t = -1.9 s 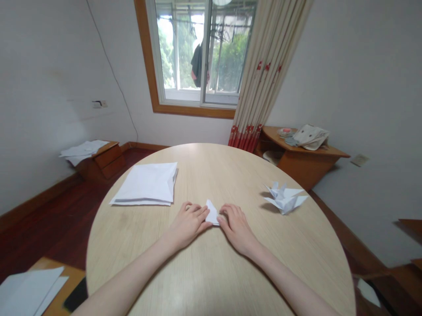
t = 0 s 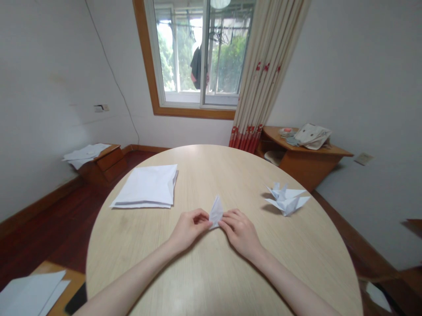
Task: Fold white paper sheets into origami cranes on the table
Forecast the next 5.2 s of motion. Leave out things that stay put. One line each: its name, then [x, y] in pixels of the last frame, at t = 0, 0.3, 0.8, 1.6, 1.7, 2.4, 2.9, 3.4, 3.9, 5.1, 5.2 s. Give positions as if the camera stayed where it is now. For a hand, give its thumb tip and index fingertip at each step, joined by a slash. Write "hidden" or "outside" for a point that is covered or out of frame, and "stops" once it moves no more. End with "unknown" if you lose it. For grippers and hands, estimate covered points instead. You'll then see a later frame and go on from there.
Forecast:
white origami crane: [216, 213] [215, 213] [214, 215] [214, 213] [214, 213] [215, 216] [215, 219] [216, 222] [215, 224] [215, 229] [214, 228]
left hand: [213, 223]/[211, 224] [213, 222]/[211, 225] [213, 223]/[212, 224] [214, 222]/[214, 219] [213, 221]/[215, 219] [211, 219]/[206, 210] [210, 219]/[209, 218] [214, 222]/[214, 223] [211, 218]/[216, 223] [214, 220]/[214, 228] [213, 220]/[212, 226]
right hand: [220, 221]/[216, 226] [220, 221]/[219, 226] [215, 228]/[213, 226] [216, 226]/[214, 224] [217, 225]/[215, 224] [216, 224]/[214, 225] [217, 225]/[212, 218] [214, 232]/[213, 217] [222, 221]/[213, 222] [218, 225]/[220, 236] [218, 225]/[219, 234]

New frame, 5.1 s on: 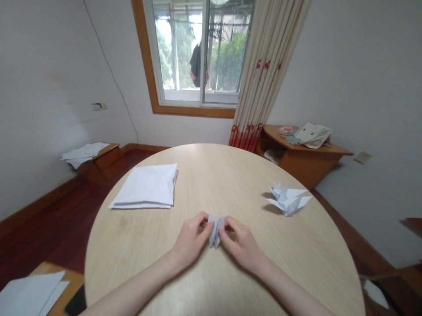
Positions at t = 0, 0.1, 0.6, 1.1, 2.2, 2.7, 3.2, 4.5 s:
white origami crane: [216, 230] [215, 229] [215, 230] [214, 219] [218, 212] [219, 214] [220, 215] [219, 223]
left hand: [215, 221]/[215, 229] [214, 220]/[213, 227] [205, 223]/[200, 223] [204, 206]/[199, 212] [196, 208]/[195, 213] [197, 206]/[201, 221] [203, 216]/[202, 233] [208, 219]/[214, 212]
right hand: [220, 226]/[221, 237] [219, 226]/[220, 236] [226, 230]/[230, 234] [224, 214]/[224, 221] [236, 205]/[237, 212] [238, 205]/[235, 200] [229, 216]/[230, 215] [230, 214]/[228, 219]

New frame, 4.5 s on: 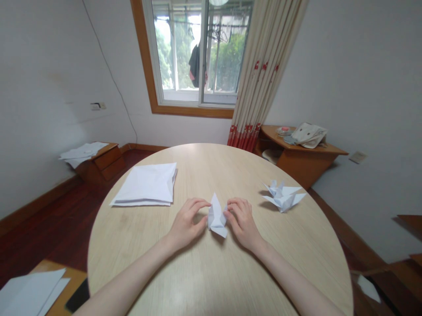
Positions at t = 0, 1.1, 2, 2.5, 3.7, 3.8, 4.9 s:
white origami crane: [217, 219] [219, 222] [218, 221] [216, 219] [214, 228] [214, 230] [214, 224]
left hand: [206, 215]/[212, 208] [209, 222]/[218, 209] [209, 221]/[212, 217] [205, 221]/[211, 218] [207, 216]/[208, 222] [208, 216]/[208, 222] [207, 220]/[202, 231]
right hand: [228, 210]/[225, 215] [227, 212]/[225, 216] [226, 212]/[225, 216] [226, 212]/[225, 216] [212, 237]/[211, 213] [211, 242]/[211, 214] [213, 237]/[213, 211]

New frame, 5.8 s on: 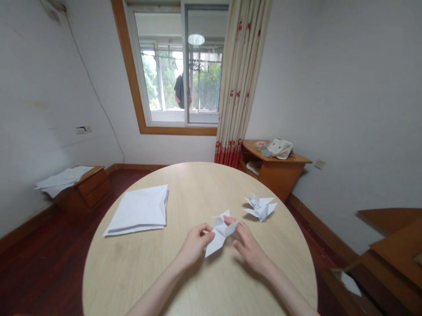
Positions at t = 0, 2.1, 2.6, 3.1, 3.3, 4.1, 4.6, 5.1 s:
white origami crane: [220, 233] [241, 196] stops
right hand: [231, 243]/[223, 221] [248, 186]/[249, 186] unknown

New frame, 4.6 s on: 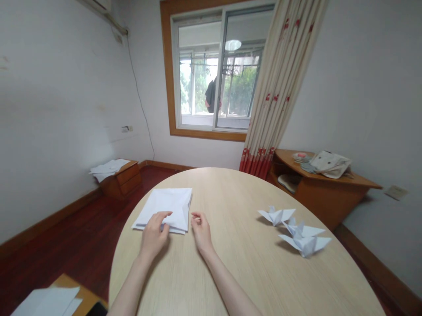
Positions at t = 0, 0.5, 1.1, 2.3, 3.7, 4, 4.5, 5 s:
white paper sheet: [166, 207] [166, 208] [166, 206] [215, 236] [219, 250] [219, 252] [223, 250] [226, 248]
left hand: [165, 224]/[171, 214] [161, 227]/[169, 221] [163, 223]/[172, 219] [216, 259]/[228, 261] [198, 235]/[195, 226] [198, 238]/[198, 227] [198, 239]/[198, 224] [201, 239]/[199, 218]
right hand: [194, 220]/[191, 216] [187, 225]/[186, 229] [192, 223]/[189, 228] [252, 260]/[254, 271] [244, 241]/[245, 239] [243, 244]/[243, 234] [247, 245]/[247, 231] [250, 243]/[248, 229]

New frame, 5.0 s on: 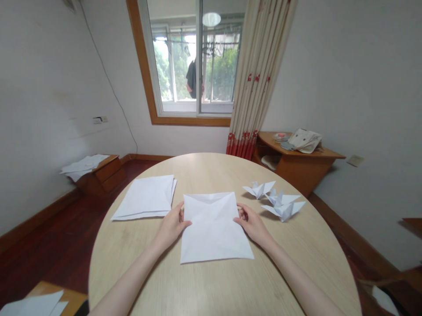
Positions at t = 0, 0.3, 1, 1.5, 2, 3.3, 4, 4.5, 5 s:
white paper sheet: [213, 226] [213, 224] [213, 227] [213, 234] [214, 238] [213, 234] stops
left hand: [188, 221]/[185, 202] [188, 221]/[187, 202] [187, 212]/[182, 198] [179, 213]/[185, 199] [175, 213]/[203, 228] [211, 239]/[212, 222] [215, 243]/[212, 220] [215, 245]/[205, 218] [211, 243]/[192, 216]
right hand: [236, 218]/[234, 205] [237, 219]/[235, 205] [242, 211]/[242, 197] [256, 211]/[242, 204] [256, 212]/[235, 216] [216, 236]/[212, 220] [214, 239]/[214, 219] [215, 239]/[223, 215] [219, 237]/[235, 215]

